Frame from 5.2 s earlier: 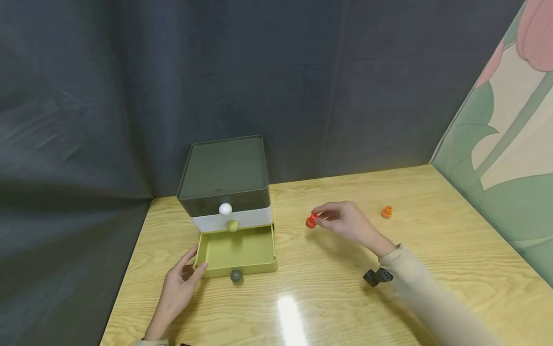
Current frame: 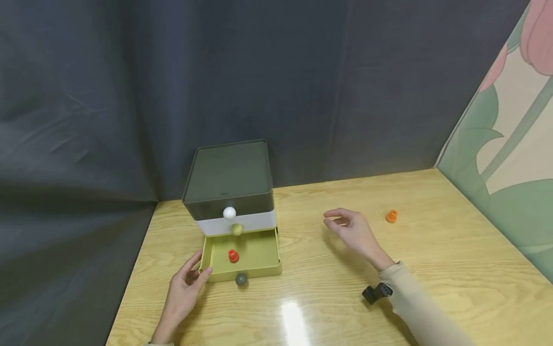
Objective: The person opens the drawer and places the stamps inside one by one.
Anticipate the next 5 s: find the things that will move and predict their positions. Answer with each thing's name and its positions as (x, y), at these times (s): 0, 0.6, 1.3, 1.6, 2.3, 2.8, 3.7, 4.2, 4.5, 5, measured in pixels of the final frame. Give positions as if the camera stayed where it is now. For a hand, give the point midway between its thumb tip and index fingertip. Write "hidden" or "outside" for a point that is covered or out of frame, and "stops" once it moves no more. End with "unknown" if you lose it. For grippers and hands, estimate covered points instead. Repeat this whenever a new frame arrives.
orange stamp: (391, 216) (391, 216) (391, 216) (391, 216) (392, 217) (376, 215) (337, 224) (320, 229) (308, 232) (292, 233)
right hand: (330, 219) (381, 207) (400, 209) (398, 209) (398, 213) (384, 209) (346, 221) (329, 227) (316, 229) (300, 232)

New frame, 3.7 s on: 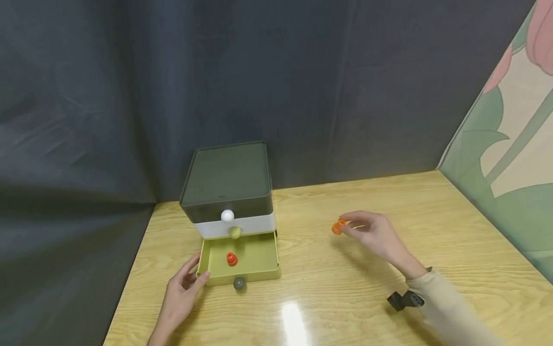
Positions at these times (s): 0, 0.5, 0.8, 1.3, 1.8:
orange stamp: (338, 227) (320, 233) (308, 235) (292, 236) (269, 241)
right hand: (347, 224) (329, 230) (316, 233) (299, 235) (277, 239)

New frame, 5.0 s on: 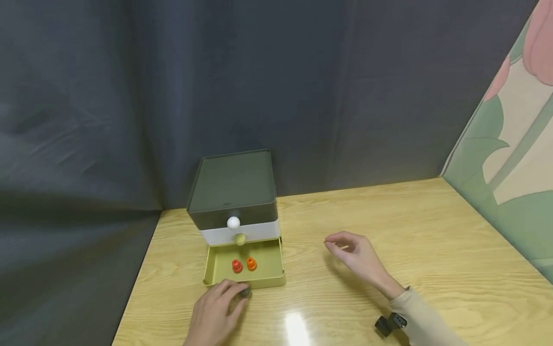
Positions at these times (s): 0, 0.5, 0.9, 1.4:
left hand: (253, 294) (253, 293) (252, 290) (254, 278)
right hand: (332, 243) (355, 244) (361, 243) (363, 243)

